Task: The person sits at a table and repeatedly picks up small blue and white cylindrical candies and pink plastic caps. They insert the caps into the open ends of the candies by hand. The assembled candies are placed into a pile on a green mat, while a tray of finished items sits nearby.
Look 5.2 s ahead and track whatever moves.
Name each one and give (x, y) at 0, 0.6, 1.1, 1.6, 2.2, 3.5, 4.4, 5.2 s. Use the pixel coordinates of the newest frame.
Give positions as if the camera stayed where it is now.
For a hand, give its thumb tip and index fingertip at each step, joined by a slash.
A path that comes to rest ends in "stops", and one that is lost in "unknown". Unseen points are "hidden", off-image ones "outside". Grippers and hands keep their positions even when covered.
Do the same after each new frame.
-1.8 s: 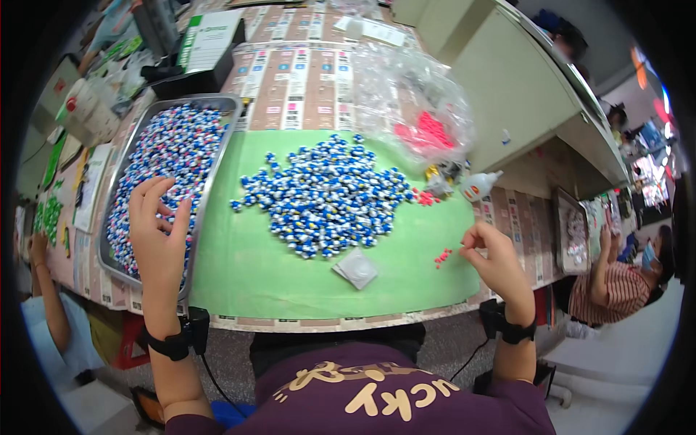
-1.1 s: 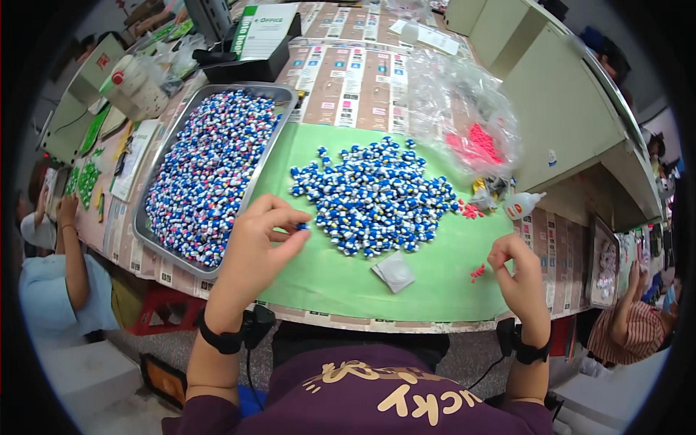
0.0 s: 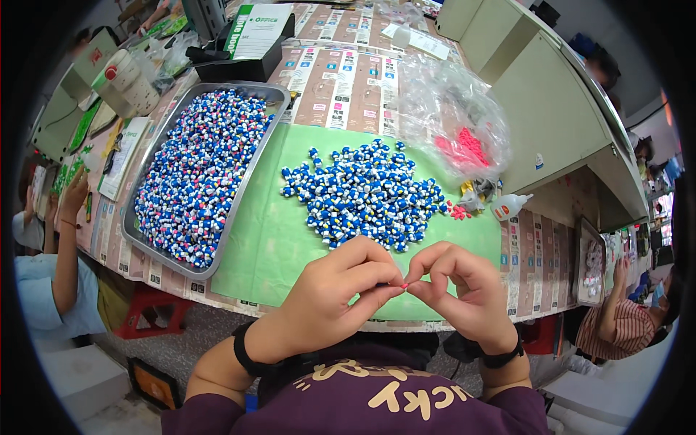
blue and white candy: hidden (345, 262) (358, 250) (383, 256) (201, 209) hidden hidden hidden
pink plastic cap: (405, 286) (398, 273) (393, 261) (387, 261) hidden hidden hidden hidden
pink plastic cap: hidden hidden hidden hidden hidden hidden (386, 290) (404, 255)
left hand: (394, 292)/(397, 282) (341, 268)/(352, 246) (344, 261)/(353, 241) (376, 274)/(375, 258) (209, 212)/(204, 209) (333, 247)/(334, 234) (378, 287)/(385, 284) (367, 266)/(379, 245)
right hand: (412, 290)/(434, 290) (416, 259)/(415, 258) (402, 259)/(426, 255) (391, 263)/(418, 266) (482, 265)/(487, 260) (455, 252)/(459, 245) (399, 308)/(402, 302) (418, 259)/(428, 257)

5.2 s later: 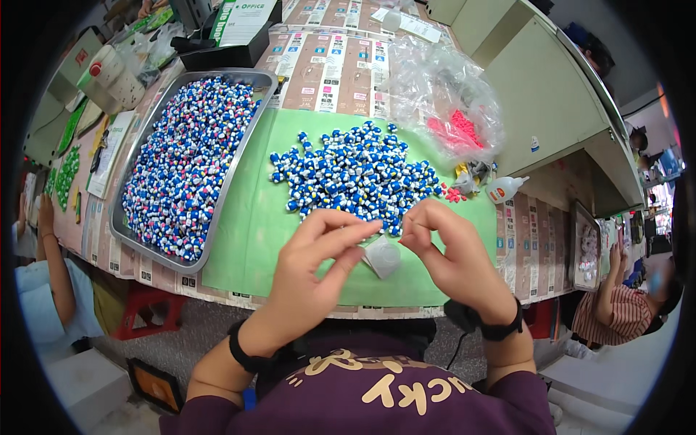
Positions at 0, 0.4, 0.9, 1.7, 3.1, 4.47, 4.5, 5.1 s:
blue and white candy: hidden (341, 236) (374, 238) (192, 208) hidden hidden hidden hidden
blue and white candy: hidden hidden hidden (301, 255) hidden (378, 246) (380, 246) (316, 257)
pink plastic cap: (399, 239) (394, 242) (385, 245) hidden hidden hidden hidden hidden
pink plastic cap: hidden hidden hidden hidden (381, 276) (387, 252) (388, 252) hidden
left hand: (362, 251)/(374, 230) (338, 248)/(337, 222) (366, 256)/(364, 230) (192, 213)/(186, 207) (374, 274)/(380, 274) (370, 263)/(369, 238) (371, 264)/(370, 239) (317, 264)/(310, 255)
right hand: (414, 243)/(425, 241) (408, 244)/(404, 243) (392, 246)/(422, 251) (476, 246)/(481, 244) (389, 291)/(398, 292) (396, 253)/(420, 256) (396, 254)/(419, 256) (422, 259)/(448, 242)

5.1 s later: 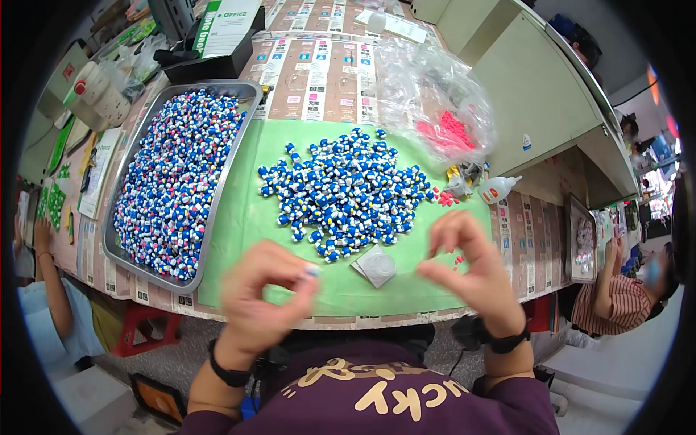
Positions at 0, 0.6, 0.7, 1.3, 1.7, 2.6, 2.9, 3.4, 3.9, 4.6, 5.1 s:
blue and white candy: hidden hidden hidden hidden (305, 239) hidden hidden (357, 250) (332, 244) (380, 254) (199, 234)
pink plastic cap: hidden (450, 250) (450, 250) hidden hidden (377, 272) hidden hidden hidden (384, 257) hidden
left hand: (311, 279)/(304, 271) (283, 240)/(283, 220) (291, 243)/(291, 224) (289, 248)/(294, 225) (304, 248)/(303, 237) (366, 266)/(378, 257) (364, 270)/(370, 263) (345, 264)/(352, 239) (325, 262)/(327, 234) (375, 272)/(374, 252) (202, 239)/(196, 232)
right hand: (417, 268)/(443, 249) (450, 255)/(460, 247) (456, 249)/(465, 242) (456, 253)/(459, 250) (445, 248)/(448, 243) (378, 269)/(399, 278) (382, 276)/(395, 277) (421, 255)/(428, 251) (407, 255)/(406, 257) (386, 262)/(414, 273) (456, 245)/(469, 243)

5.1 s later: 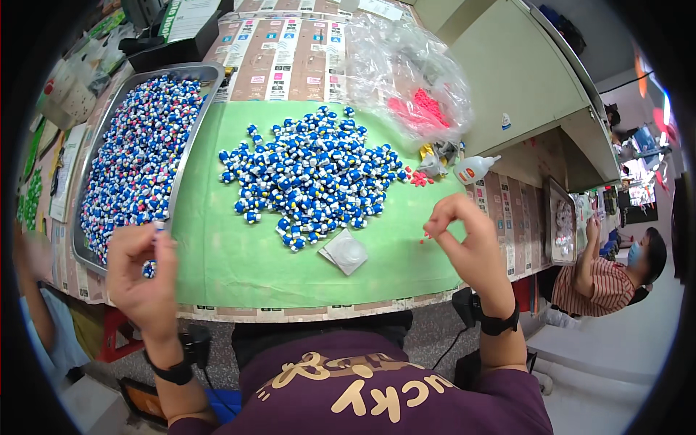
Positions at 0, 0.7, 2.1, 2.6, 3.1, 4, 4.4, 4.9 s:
blue and white candy: hidden (292, 240) (300, 184) hidden hidden hidden hidden hidden
blue and white candy: hidden hidden hidden hidden (254, 214) hidden hidden (302, 237)
pink plastic cap: hidden hidden hidden hidden hidden (344, 258) (354, 258) (358, 247)
left hand: (162, 233)/(155, 226) (290, 251)/(289, 239) (281, 182)/(294, 173) (286, 199)/(298, 178) (246, 221)/(250, 204) (336, 262)/(337, 256) (346, 265)/(343, 255) (311, 254)/(318, 225)
right hand: (431, 228)/(445, 225) (427, 246)/(429, 243) (380, 208)/(398, 212) (442, 222)/(446, 215) (431, 234)/(432, 232) (377, 268)/(404, 267) (362, 266)/(390, 268) (370, 245)/(387, 247)

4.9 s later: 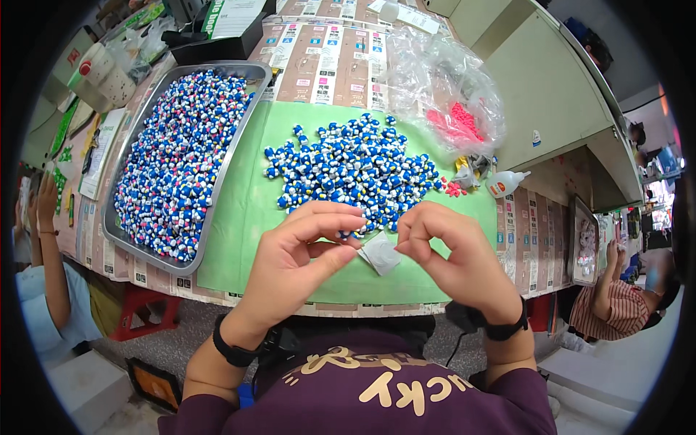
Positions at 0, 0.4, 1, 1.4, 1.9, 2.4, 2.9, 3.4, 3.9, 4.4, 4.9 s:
blue and white candy: (346, 234) (341, 237) (373, 236) (374, 242) (282, 243) hidden hidden hidden hidden hidden hidden
blue and white candy: hidden hidden hidden hidden hidden (292, 213) (296, 213) (306, 220) (319, 228) (334, 238) (378, 241)
pink plastic cap: hidden hidden hidden hidden hidden hidden hidden (401, 271) (401, 246) (394, 246) (386, 247)
left hand: (352, 251)/(362, 224) (337, 250)/(344, 223) (357, 237)/(372, 226) (365, 257)/(371, 238) (275, 243)/(279, 240) (210, 194)/(207, 180) (294, 222)/(294, 212) (389, 271)/(397, 268) (363, 257)/(379, 237) (333, 255)/(340, 221) (373, 261)/(372, 232)
right hand: (407, 247)/(423, 250) (414, 245)/(408, 246) (393, 256)/(419, 268) (383, 258)/(404, 267) (468, 226)/(487, 226) (458, 245)/(459, 244) (452, 243)/(454, 239) (415, 277)/(426, 284) (408, 245)/(432, 247) (409, 247)/(414, 245) (392, 251)/(422, 262)

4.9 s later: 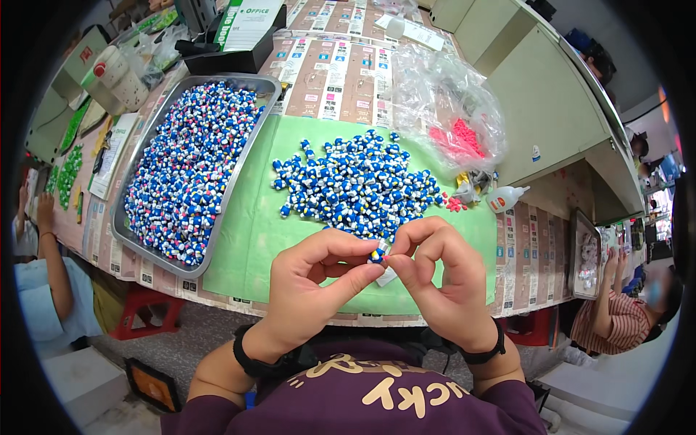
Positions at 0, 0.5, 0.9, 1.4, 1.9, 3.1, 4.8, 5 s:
blue and white candy: (378, 252) (361, 269) (195, 200) hidden hidden hidden hidden hidden
blue and white candy: (285, 211) (285, 211) (285, 211) (281, 213) hidden (350, 255) hidden hidden
pink plastic cap: hidden hidden (460, 259) (460, 259) (421, 281) hidden hidden hidden
left hand: (373, 271)/(372, 244) (347, 273)/(349, 260) (194, 208)/(189, 196) (282, 226)/(282, 209) (380, 286)/(389, 277) (346, 267)/(350, 244) (321, 249)/(324, 234) (341, 261)/(343, 248)
right hand: (392, 262)/(419, 273) (393, 265)/(426, 262) (474, 262)/(477, 260) (467, 260)/(471, 258) (428, 287)/(438, 288) (402, 257)/(402, 249) (463, 261)/(469, 260) (463, 262)/(468, 261)

